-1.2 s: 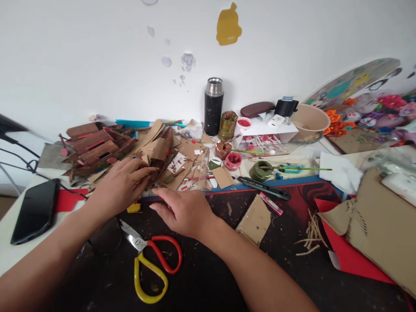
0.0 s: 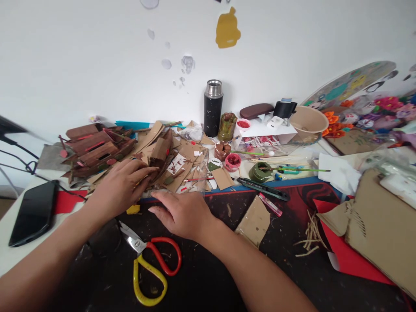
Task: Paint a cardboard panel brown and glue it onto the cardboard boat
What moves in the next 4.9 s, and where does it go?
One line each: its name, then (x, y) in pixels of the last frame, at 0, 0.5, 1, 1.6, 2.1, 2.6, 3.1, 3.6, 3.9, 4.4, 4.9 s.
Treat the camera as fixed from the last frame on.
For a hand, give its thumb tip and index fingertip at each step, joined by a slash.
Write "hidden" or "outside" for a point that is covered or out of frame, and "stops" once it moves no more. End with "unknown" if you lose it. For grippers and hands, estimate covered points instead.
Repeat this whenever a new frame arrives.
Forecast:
left hand: (151, 176)/(157, 170) (151, 176)/(157, 170) (158, 181)/(171, 171) (166, 180)/(183, 169) (167, 183)/(185, 171) (166, 177)/(186, 170) (166, 174)/(187, 169) (169, 173)/(185, 170) (170, 179)/(184, 170) (166, 173)/(180, 154) (149, 181)/(154, 157)
right hand: (148, 209)/(153, 194) (148, 210)/(152, 194) (147, 211)/(151, 195) (147, 211)/(153, 199) (145, 211)/(152, 198) (146, 211)/(153, 200) (146, 213)/(153, 201) (141, 215)/(151, 202) (138, 214)/(148, 203) (146, 208)/(153, 198) (169, 182)/(167, 188)

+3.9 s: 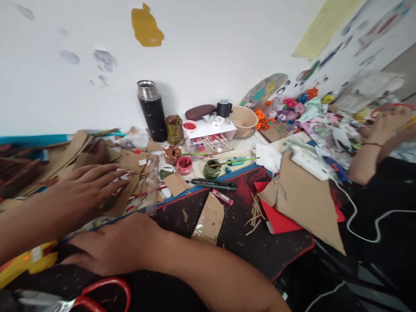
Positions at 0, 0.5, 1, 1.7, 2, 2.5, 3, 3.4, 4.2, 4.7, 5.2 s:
small green cardboard piece: hidden hidden (61, 220) (58, 237) (58, 237) (63, 235) (66, 234) (67, 232) (73, 239) (69, 249) (95, 220)
left hand: (109, 201)/(128, 186) (98, 198)/(113, 169) (63, 217)/(63, 183) (77, 229)/(68, 190) (80, 229)/(73, 190) (87, 227)/(80, 189) (85, 225)/(82, 190) (89, 227)/(81, 190) (47, 216)/(62, 205) unknown
right hand: (49, 268)/(73, 245) (63, 255)/(79, 235) (96, 210)/(99, 216) (77, 224)/(93, 224) (78, 225)/(95, 224) (81, 223)/(98, 225) (86, 223)/(99, 225) (85, 224)/(100, 224) (72, 238)/(94, 236) (69, 246)/(92, 244) (90, 216)/(103, 222)

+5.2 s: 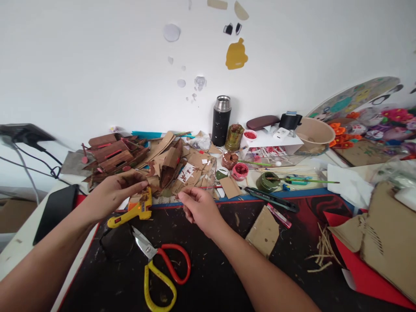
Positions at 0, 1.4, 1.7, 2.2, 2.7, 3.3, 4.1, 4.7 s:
small green cardboard piece: (177, 197) (177, 190) stops
left hand: (151, 182)/(150, 184) (167, 174)/(163, 176) stops
right hand: (176, 192)/(179, 200) (175, 198)/(176, 203) (174, 198)/(175, 203) (173, 199)/(172, 204) (172, 200)/(172, 205) (172, 201)/(171, 206) (170, 205)/(169, 206) (171, 206)/(168, 206)

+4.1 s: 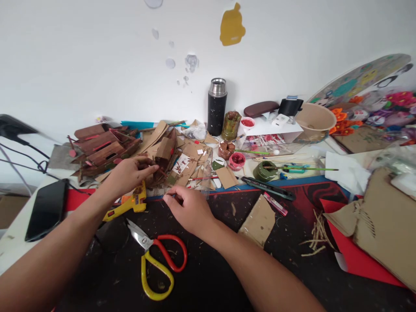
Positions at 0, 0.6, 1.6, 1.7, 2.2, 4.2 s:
left hand: (160, 165)/(157, 168) (161, 165)/(157, 168) (161, 164)/(157, 168) (161, 164)/(157, 167) (161, 165)/(159, 168) (125, 175)/(129, 178)

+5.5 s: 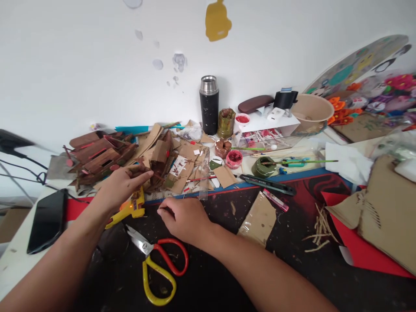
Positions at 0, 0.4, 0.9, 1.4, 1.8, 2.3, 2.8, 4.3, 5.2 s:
left hand: (156, 171)/(153, 174) (156, 171)/(153, 173) (157, 168)/(152, 171) (156, 168)/(151, 171) (157, 168)/(152, 172) (157, 169)/(153, 172) (157, 169)/(154, 172) (155, 168)/(151, 168) (105, 180)/(107, 182)

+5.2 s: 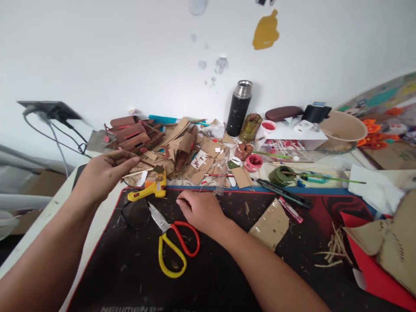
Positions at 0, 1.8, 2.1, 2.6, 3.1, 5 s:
yellow hot glue gun: (151, 189) (149, 195) (153, 202) (164, 204) (171, 202) (190, 186)
small green cardboard piece: (159, 169) hidden (107, 206) (127, 207) (129, 202) (161, 167)
right hand: (178, 202)/(178, 200) (139, 211)/(135, 198) (146, 221)/(139, 208) (158, 223)/(151, 209) (153, 232)/(153, 212) (175, 206)/(170, 202)

